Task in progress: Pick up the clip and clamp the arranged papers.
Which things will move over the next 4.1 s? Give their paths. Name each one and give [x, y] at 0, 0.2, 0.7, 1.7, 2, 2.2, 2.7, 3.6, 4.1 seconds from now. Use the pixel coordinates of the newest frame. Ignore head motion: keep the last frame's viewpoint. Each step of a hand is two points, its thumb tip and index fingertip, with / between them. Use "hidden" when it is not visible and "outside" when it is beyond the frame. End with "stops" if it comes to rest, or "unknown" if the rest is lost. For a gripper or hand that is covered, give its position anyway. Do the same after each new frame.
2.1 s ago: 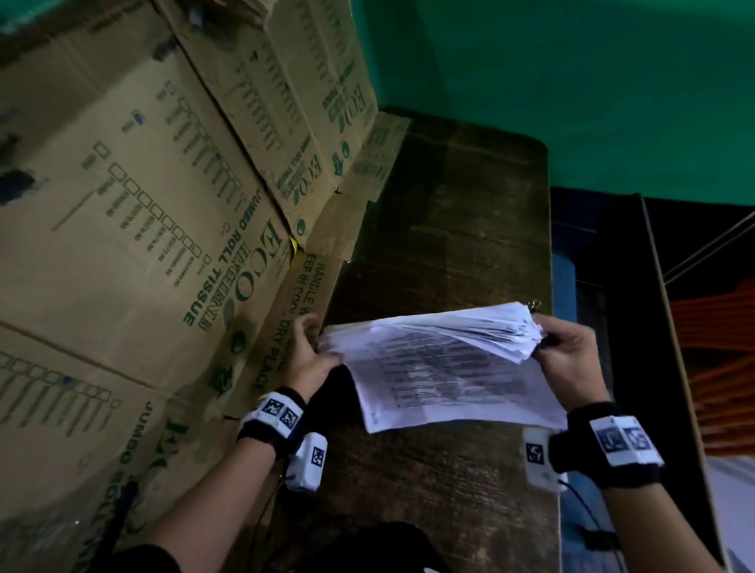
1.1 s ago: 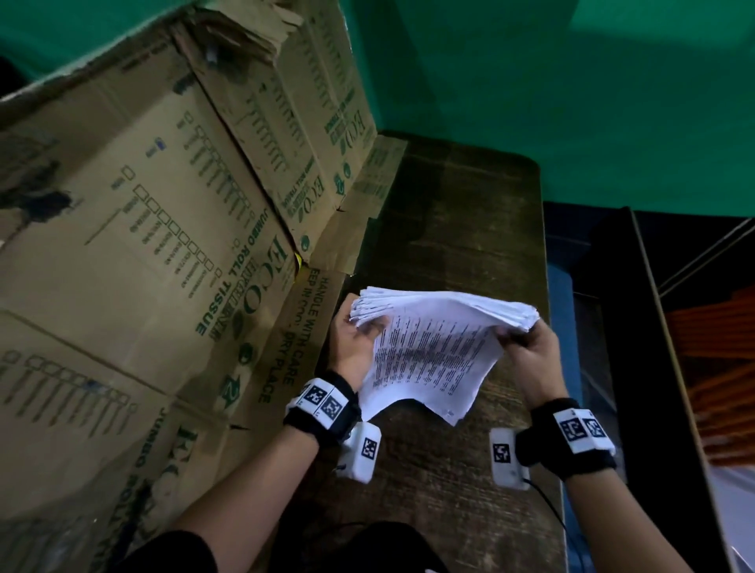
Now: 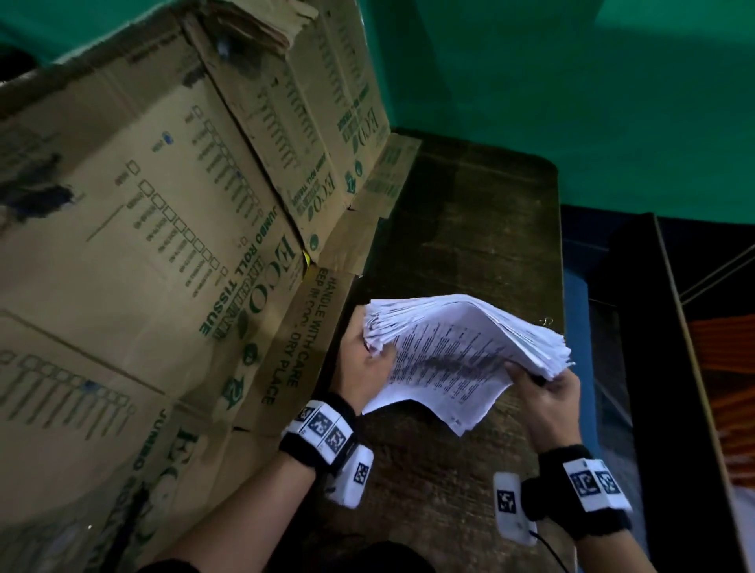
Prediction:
stack of printed white papers: [454, 357] [441, 370] [439, 370] [437, 380] [437, 383] [429, 382] [442, 382] [427, 385] [441, 389]
left hand: [390, 340]/[391, 315] [388, 351]/[377, 329] [375, 368]/[350, 369] unknown
right hand: [507, 366]/[512, 351] [498, 386]/[498, 358] [489, 380]/[489, 352] unknown

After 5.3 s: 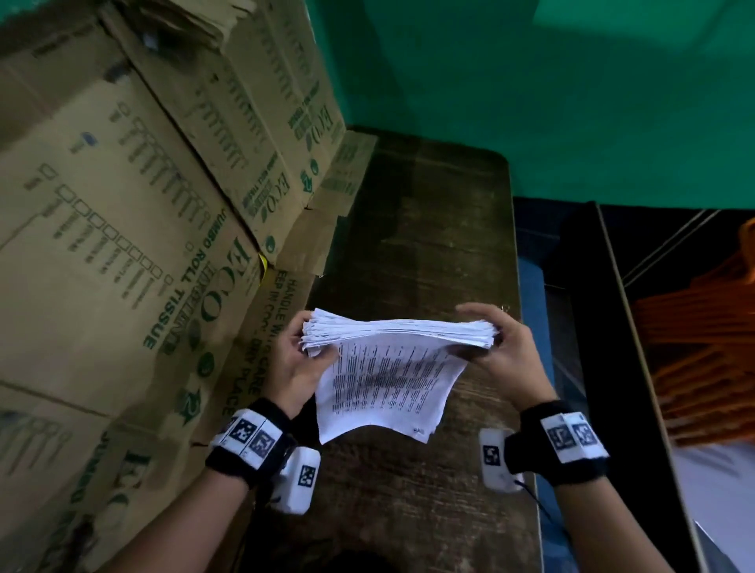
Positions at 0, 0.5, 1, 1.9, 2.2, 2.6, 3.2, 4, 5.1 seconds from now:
stack of printed white papers: [392, 371] [398, 348] [405, 389] [406, 415] [408, 414] [405, 408] [407, 404] [408, 400] [407, 397]
black binder clip: [500, 315] [500, 315] [500, 315] [500, 315] [500, 315] [493, 313] [462, 313] [402, 318] [411, 320]
left hand: [340, 349]/[333, 328] [349, 326]/[338, 314] [369, 333]/[349, 314] [359, 344]/[342, 329] [369, 335]/[358, 319] [367, 336]/[367, 330] [376, 330]/[368, 332] [378, 334]/[378, 330] [384, 330]/[386, 325]
right hand: [446, 354]/[455, 316] [452, 352]/[450, 321] [448, 355]/[459, 330] [425, 339]/[441, 339] [425, 337]/[440, 330] [496, 311]/[506, 295] [468, 313]/[473, 317] [407, 319]/[409, 315] [413, 318]/[415, 309]

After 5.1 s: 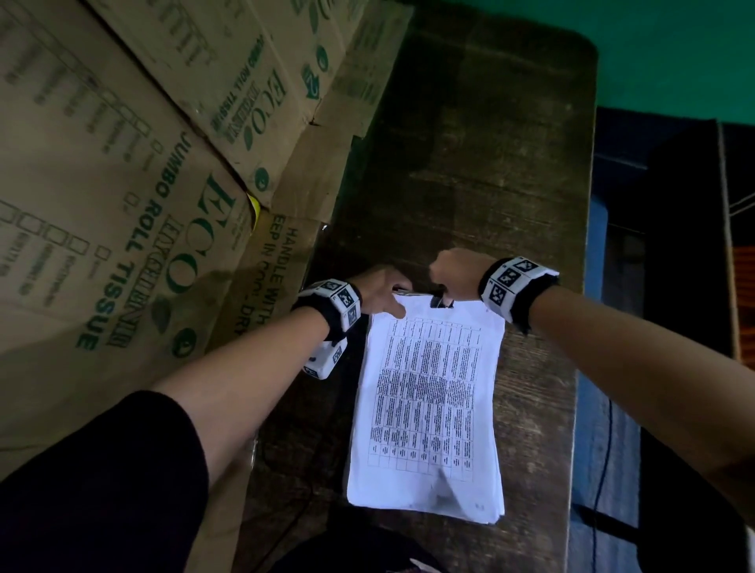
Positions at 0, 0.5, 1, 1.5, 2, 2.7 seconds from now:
stack of printed white papers: [427, 402] [428, 399] [429, 392] [438, 374] [460, 310] [512, 285]
black binder clip: [440, 300] [438, 296] [447, 294] [466, 275] [473, 212] [534, 213]
left hand: [403, 313]/[407, 304] [412, 306]/[401, 294] [408, 296]/[403, 288] [423, 323]/[414, 299] [444, 304]/[398, 287] [466, 318]/[451, 288]
right hand: [444, 300]/[447, 286] [444, 293]/[437, 285] [437, 320]/[445, 272] [462, 304]/[464, 290] [501, 337]/[502, 334] [523, 341]/[554, 308]

